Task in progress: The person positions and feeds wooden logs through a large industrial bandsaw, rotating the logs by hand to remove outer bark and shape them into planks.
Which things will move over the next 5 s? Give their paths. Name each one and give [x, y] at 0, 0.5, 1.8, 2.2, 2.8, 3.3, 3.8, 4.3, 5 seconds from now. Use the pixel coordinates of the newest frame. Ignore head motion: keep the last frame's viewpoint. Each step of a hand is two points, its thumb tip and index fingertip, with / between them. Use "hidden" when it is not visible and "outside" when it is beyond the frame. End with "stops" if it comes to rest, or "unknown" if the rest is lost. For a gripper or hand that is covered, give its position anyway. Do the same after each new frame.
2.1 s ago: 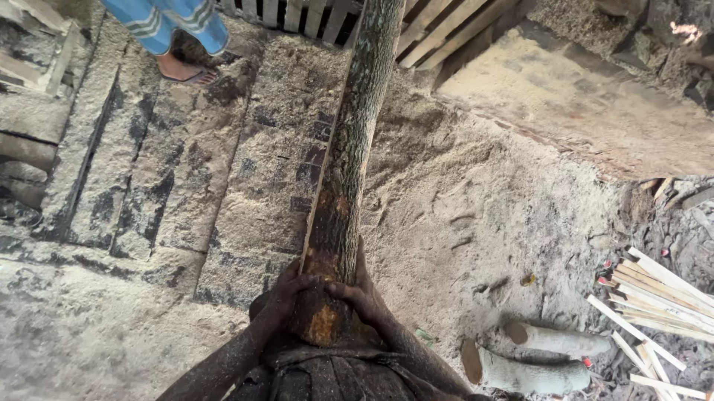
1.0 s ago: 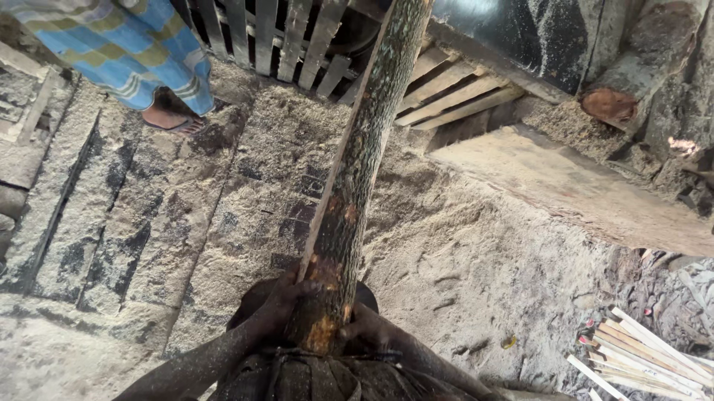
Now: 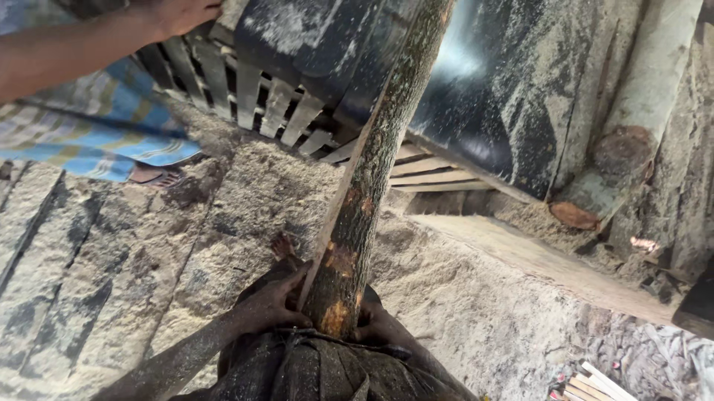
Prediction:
dark rough-barked log: [377, 150] [374, 122] outside hidden hidden hidden hidden hidden hidden
thick pale gray log: [636, 111] [636, 111] [636, 111] [586, 139] [532, 212] [546, 309] [507, 304] [494, 299] [422, 312]
left hand: [313, 324]/[308, 259] [312, 278]/[313, 219] [350, 31]/[332, 2] [424, 127]/[419, 118] [416, 143]/[412, 140] [343, 225]/[345, 185] [308, 247]/[309, 214] [326, 257]/[327, 227] [385, 236]/[381, 213]
right hand: [350, 334]/[341, 317] [346, 291]/[343, 274] [394, 112]/[430, 96] [456, 151]/[491, 152] [408, 156]/[406, 163] [330, 243]/[332, 226] [309, 283]/[345, 263] [335, 268]/[376, 238] [353, 210]/[346, 202]

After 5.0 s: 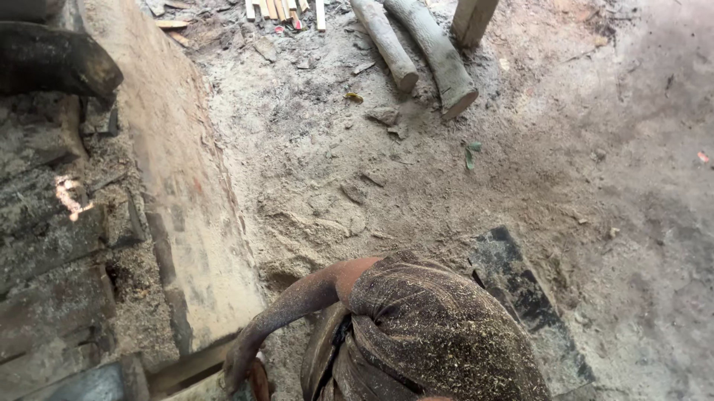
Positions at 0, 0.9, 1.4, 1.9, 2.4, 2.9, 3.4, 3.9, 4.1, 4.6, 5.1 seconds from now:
thick pale gray log: [210, 390] [132, 352] [150, 361] [168, 357] outside outside outside outside outside outside outside
left hand: [229, 346]/[218, 353] [201, 333]/[202, 332] [280, 333]/[282, 331] [234, 337]/[243, 332] [266, 349]/[277, 332] outside outside outside outside outside outside
right hand: [227, 398]/[236, 385] [227, 300]/[230, 304] [246, 329]/[212, 301] [238, 315]/[215, 304] [276, 378]/[269, 371] outside outside outside outside outside outside

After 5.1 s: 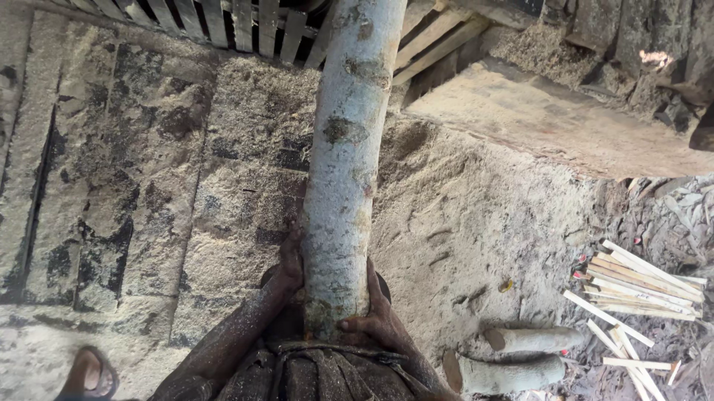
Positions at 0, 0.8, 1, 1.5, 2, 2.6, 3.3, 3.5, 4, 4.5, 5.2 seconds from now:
thick pale gray log: [346, 167] [363, 131] [371, 116] [379, 75] [393, 55] [406, 16] outside outside outside outside outside
left hand: [299, 229]/[317, 219] [315, 196]/[337, 192] [320, 178]/[342, 178] [330, 148]/[324, 137] [340, 131]/[351, 131] [350, 88]/[374, 96] [420, 42]/[425, 57] outside/[439, 16] outside outside [396, 82]/[399, 92]
right hand: [338, 324]/[371, 258] [348, 289]/[384, 227] [354, 273]/[389, 212] [363, 236]/[396, 176] [369, 216]/[404, 159] [383, 189]/[415, 131] [438, 66]/[468, 14] [451, 19]/outside outside outside [509, 65]/[515, 60]

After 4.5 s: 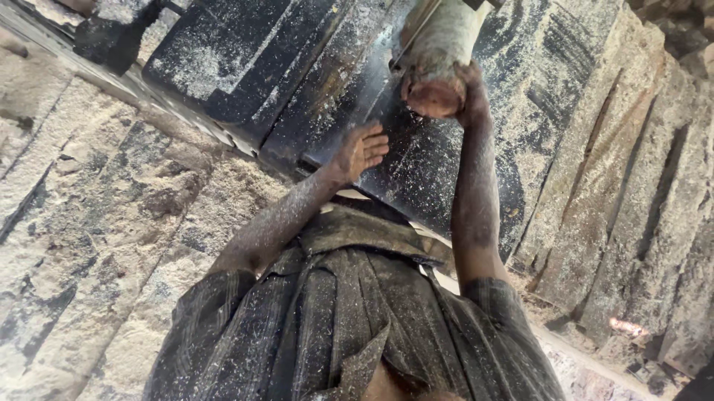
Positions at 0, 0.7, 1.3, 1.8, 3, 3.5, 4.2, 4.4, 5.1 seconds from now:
thick pale gray log: [441, 53] [454, 109] [393, 213] [356, 271] outside outside outside [254, 393] [300, 320]
left hand: [372, 125]/[379, 130] [339, 253]/[342, 253] [339, 255]/[349, 258] [311, 332]/[333, 338] outside outside outside outside outside/[251, 391]
right hand: [459, 65]/[472, 62] [434, 244]/[438, 237] [402, 281]/[413, 259] [372, 327]/[353, 309] outside outside outside outside [317, 378]/[333, 339]

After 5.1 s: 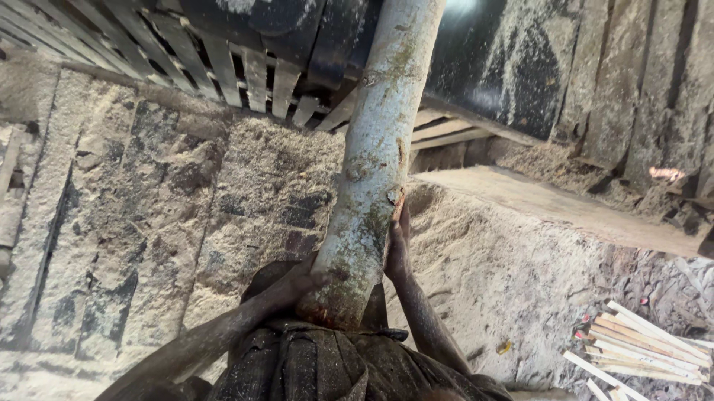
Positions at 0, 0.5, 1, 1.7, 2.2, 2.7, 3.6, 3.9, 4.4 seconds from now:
thick pale gray log: [377, 156] [403, 96] [421, 43] [453, 8] outside outside outside outside [405, 155]
left hand: [327, 277]/[326, 257] [339, 252]/[336, 200] [352, 197]/[352, 155] [374, 144]/[380, 114] [398, 45]/[404, 29] [375, 13]/outside [385, 88]/[363, 45] [400, 126]/[377, 90] [379, 186]/[403, 192]
right hand: [396, 221]/[403, 196] [404, 182]/[425, 158] [419, 140]/[437, 122] [459, 90]/[461, 82] outside outside [484, 82]/[496, 80] [511, 82]/[508, 77] [409, 191]/[428, 163]

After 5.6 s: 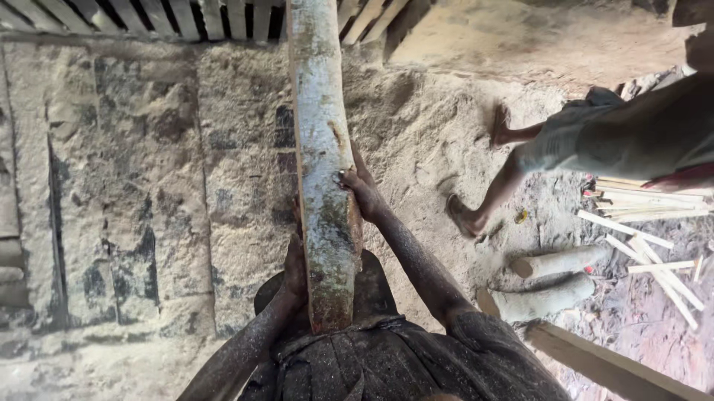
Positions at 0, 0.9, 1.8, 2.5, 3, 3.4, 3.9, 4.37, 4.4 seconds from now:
thick pale gray log: [324, 162] [344, 138] [334, 30] outside outside outside hidden hidden hidden
left hand: [294, 230]/[330, 221] [307, 208]/[342, 215] [334, 197]/[302, 140] [298, 125]/[288, 75] [267, 12]/outside outside outside outside outside
right hand: [345, 174]/[357, 138] [365, 164]/[369, 133] [362, 140]/[371, 117] [350, 120]/[355, 129] outside/[316, 11] outside outside outside outside

